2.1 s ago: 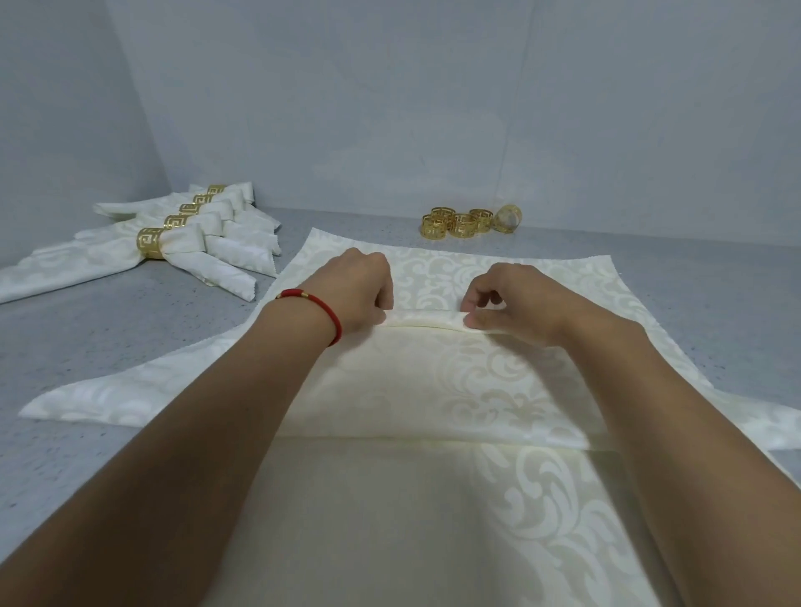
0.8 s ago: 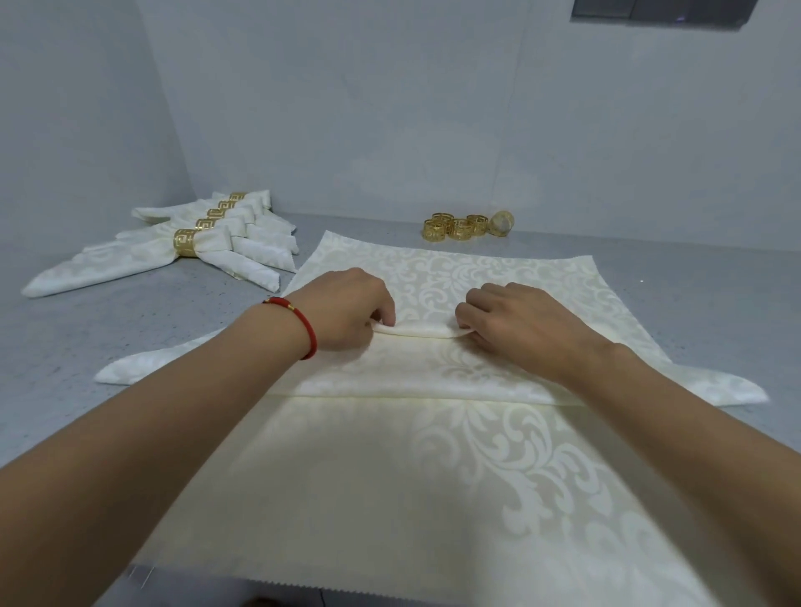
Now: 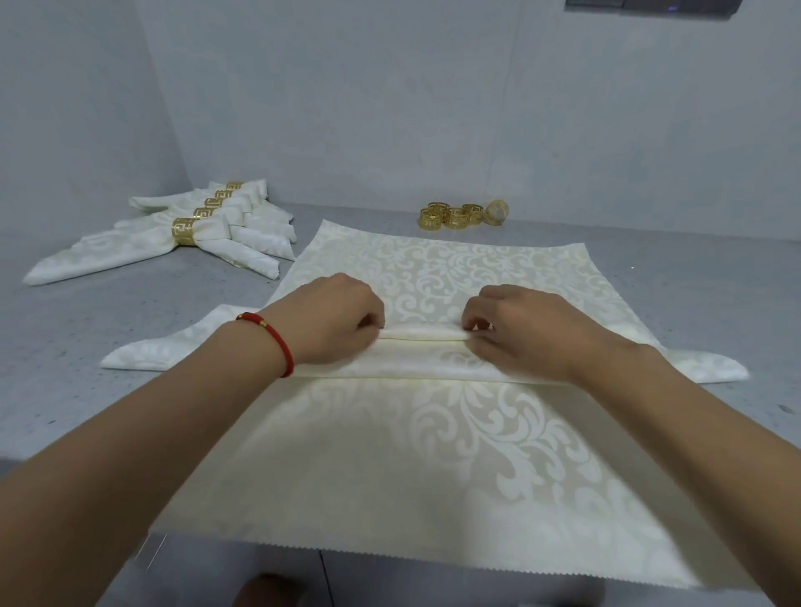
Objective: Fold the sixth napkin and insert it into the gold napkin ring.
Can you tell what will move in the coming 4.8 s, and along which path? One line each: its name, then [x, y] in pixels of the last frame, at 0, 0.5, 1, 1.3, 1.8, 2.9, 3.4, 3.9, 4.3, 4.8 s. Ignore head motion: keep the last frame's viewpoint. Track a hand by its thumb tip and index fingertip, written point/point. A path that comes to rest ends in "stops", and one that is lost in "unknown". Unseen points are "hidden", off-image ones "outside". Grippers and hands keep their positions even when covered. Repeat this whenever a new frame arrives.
cream damask napkin: [423, 349] [423, 352] [423, 369] [422, 381] [401, 383] [388, 361] [385, 358] [413, 363] [430, 362] [444, 361]
left hand: [372, 320]/[379, 328] [369, 329]/[377, 333] [366, 375]/[377, 371] [365, 403]/[377, 390] [366, 391]/[370, 398] [365, 337]/[374, 334] [378, 360]/[361, 346] [367, 335]/[378, 347] [414, 359]/[406, 351] [417, 355]/[424, 346]
right hand: [471, 328]/[471, 328] [472, 340]/[480, 335] [487, 368]/[492, 380] [473, 361]/[472, 360] [419, 393]/[415, 361] [386, 350]/[397, 313] [385, 349]/[398, 308] [385, 347]/[405, 315] [425, 327]/[416, 303] [473, 336]/[478, 341]

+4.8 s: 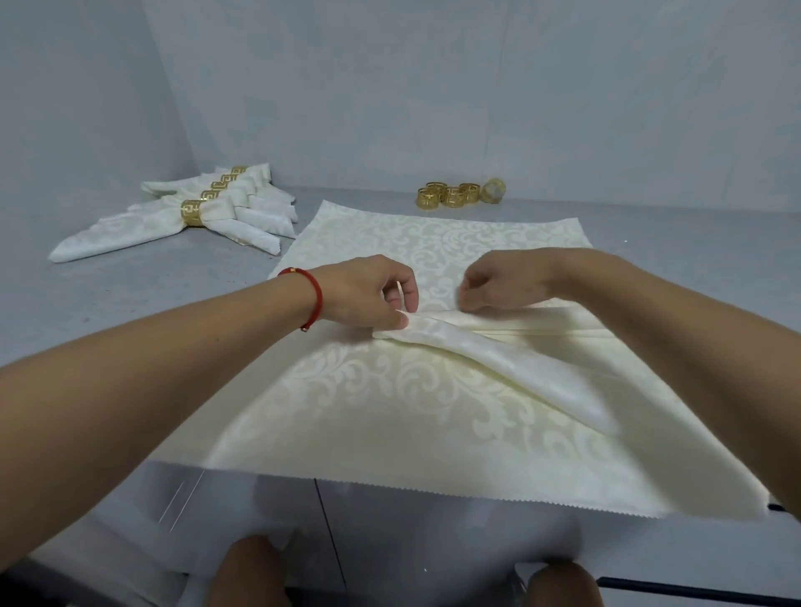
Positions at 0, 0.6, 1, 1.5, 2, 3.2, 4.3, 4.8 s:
cream damask napkin: [432, 325] [436, 331] [436, 332] [428, 335] [431, 335] [437, 316] [413, 228] [395, 232]
left hand: [406, 319]/[412, 311] [406, 321]/[413, 312] [406, 322]/[413, 313] [404, 320]/[410, 314] [430, 326]/[410, 323] [425, 308]/[419, 307] [375, 248]/[368, 229] [363, 238]/[360, 231]
right hand: [459, 301]/[465, 308] [472, 305]/[478, 300] [464, 320]/[473, 320] [451, 323]/[470, 323] [445, 326]/[450, 312] [442, 320]/[436, 306] [488, 205]/[478, 210] [428, 212]/[430, 206]

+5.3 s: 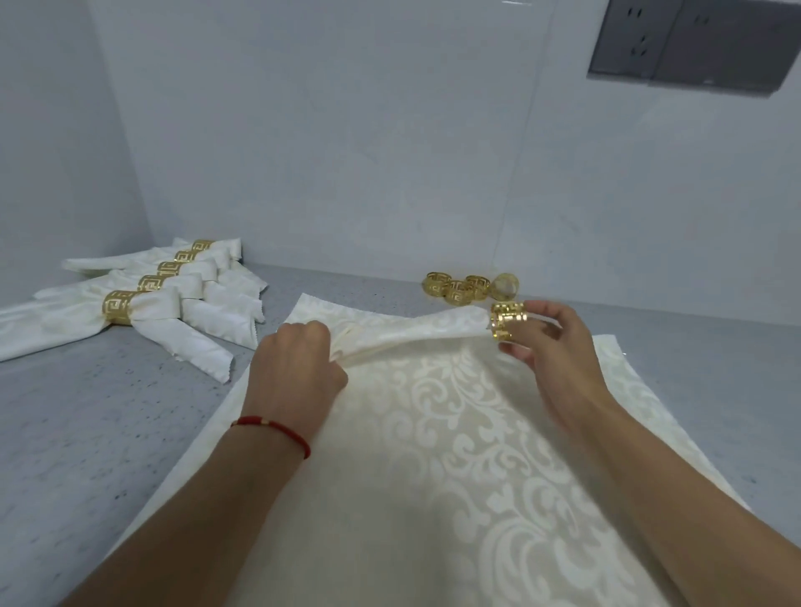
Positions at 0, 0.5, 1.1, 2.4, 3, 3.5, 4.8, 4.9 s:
cream damask napkin: [388, 333] [393, 337] [389, 333] [379, 347] [390, 357] [410, 358] [421, 364] [424, 362]
gold napkin ring: [507, 322] [499, 337] [494, 346] [461, 359] [432, 369] [437, 361] [447, 366] [450, 364]
left hand: [329, 353]/[314, 356] [328, 351]/[315, 353] [312, 365]/[310, 364] [311, 364]/[301, 363] [337, 378]/[348, 364] [376, 372]/[376, 384] [374, 365]/[388, 383] [376, 363]/[390, 384]
right hand: [504, 323]/[517, 308] [499, 350]/[499, 314] [492, 352]/[496, 333] [459, 373]/[458, 343] [431, 386]/[438, 348] [435, 379]/[437, 340] [442, 366]/[440, 370] [444, 363]/[441, 368]

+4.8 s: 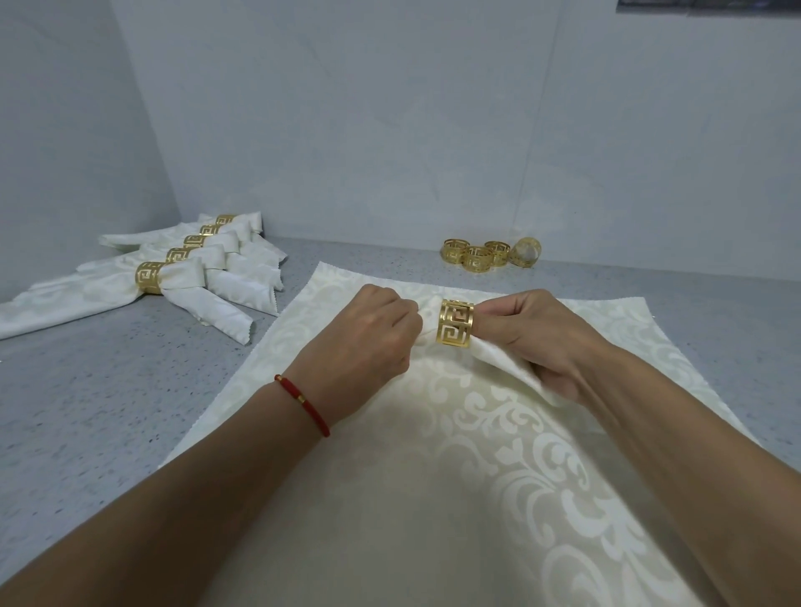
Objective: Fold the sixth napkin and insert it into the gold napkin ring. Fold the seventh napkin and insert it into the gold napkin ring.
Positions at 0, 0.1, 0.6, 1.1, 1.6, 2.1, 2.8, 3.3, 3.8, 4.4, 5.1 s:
cream damask napkin: [431, 323] [434, 321] [411, 332] [436, 322] [408, 313] [425, 322] [414, 326] [216, 353] [131, 307] [126, 297] [127, 296]
gold napkin ring: [456, 323] [459, 321] [436, 325] [410, 324] [430, 311] [402, 323] [421, 325] [211, 352] [125, 304] [120, 296] [121, 296]
left hand: [385, 325]/[398, 341] [386, 322]/[399, 342] [459, 357]/[452, 288] [428, 347]/[417, 306] [397, 320]/[398, 301] [420, 341]/[410, 314] [400, 329]/[403, 313] [161, 367]/[163, 355] [63, 295]/[86, 296] [63, 279]/[74, 258] [357, 387]/[351, 399]
right hand: [452, 325]/[450, 329] [454, 322]/[452, 328] [434, 331]/[440, 332] [451, 316]/[457, 329] [454, 290]/[447, 297] [439, 297]/[434, 306] [454, 296]/[443, 298] [269, 340]/[296, 360] [170, 284]/[183, 296] [207, 267]/[212, 278] [637, 358]/[640, 371]

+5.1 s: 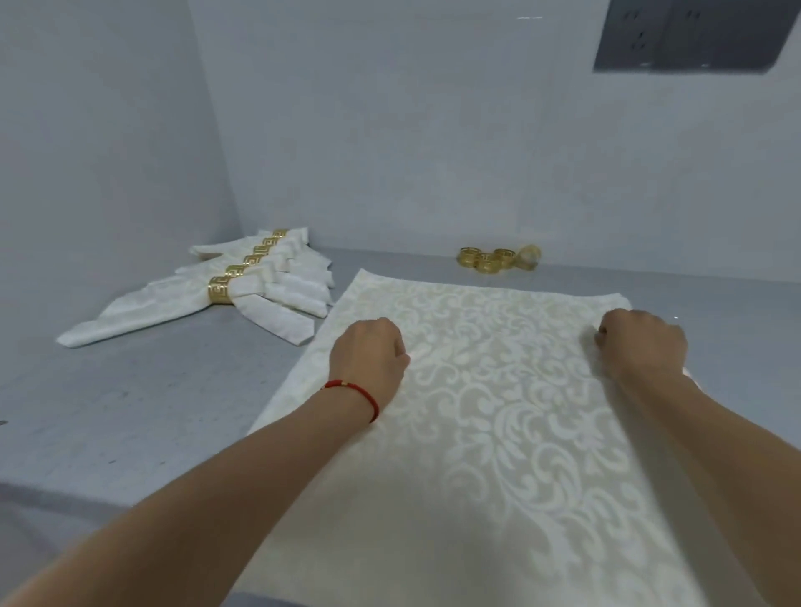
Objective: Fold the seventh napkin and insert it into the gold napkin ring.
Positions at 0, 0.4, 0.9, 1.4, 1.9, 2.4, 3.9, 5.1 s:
cream damask napkin: [482, 382] [501, 395] [503, 403] [499, 391] [481, 406] [464, 381] [453, 396] [455, 403]
left hand: [402, 351]/[398, 359] [411, 303]/[414, 296] [563, 506]/[551, 486] [485, 492]/[513, 452] [454, 453]/[441, 500] [432, 312]/[410, 310] [463, 292]/[468, 302] [462, 286]/[460, 289]
right hand: [611, 332]/[614, 343] [670, 357]/[659, 354] [600, 597]/[583, 537] [539, 441]/[545, 457] [575, 541]/[572, 535] [503, 302]/[526, 314] [484, 288]/[480, 292] [484, 292]/[477, 293]

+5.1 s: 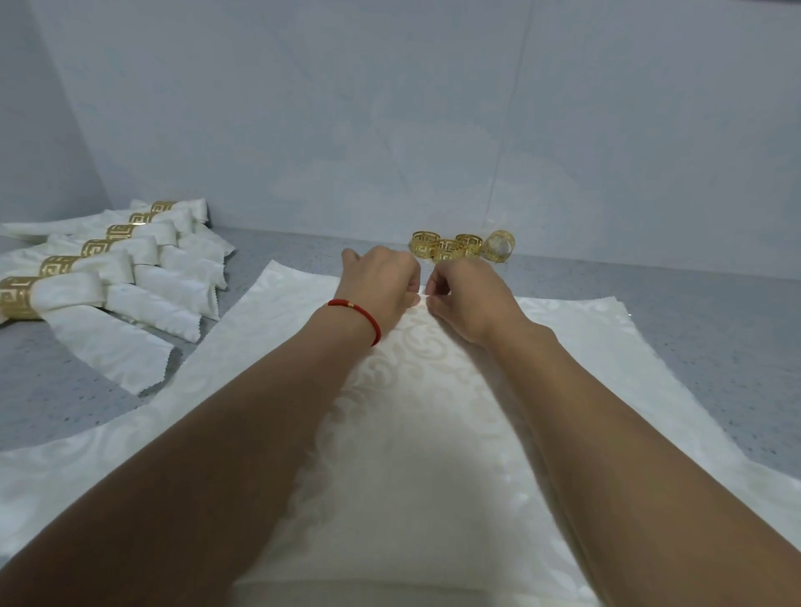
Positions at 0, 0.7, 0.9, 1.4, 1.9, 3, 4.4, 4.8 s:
cream damask napkin: [407, 426] [409, 430] [412, 431] [415, 426] [417, 437] [417, 436] [422, 433] [424, 432]
left hand: [412, 287]/[408, 291] [411, 296]/[417, 285] [407, 297]/[410, 300] [394, 297]/[412, 305] [375, 307]/[398, 317] [370, 328]/[372, 340] [374, 348]/[387, 358] [351, 354]/[381, 364]
right hand: [441, 296]/[431, 297] [444, 300]/[435, 301] [442, 304]/[436, 306] [446, 307]/[439, 311] [454, 324]/[446, 324] [464, 338]/[456, 338] [475, 358]/[467, 350] [488, 379]/[481, 375]

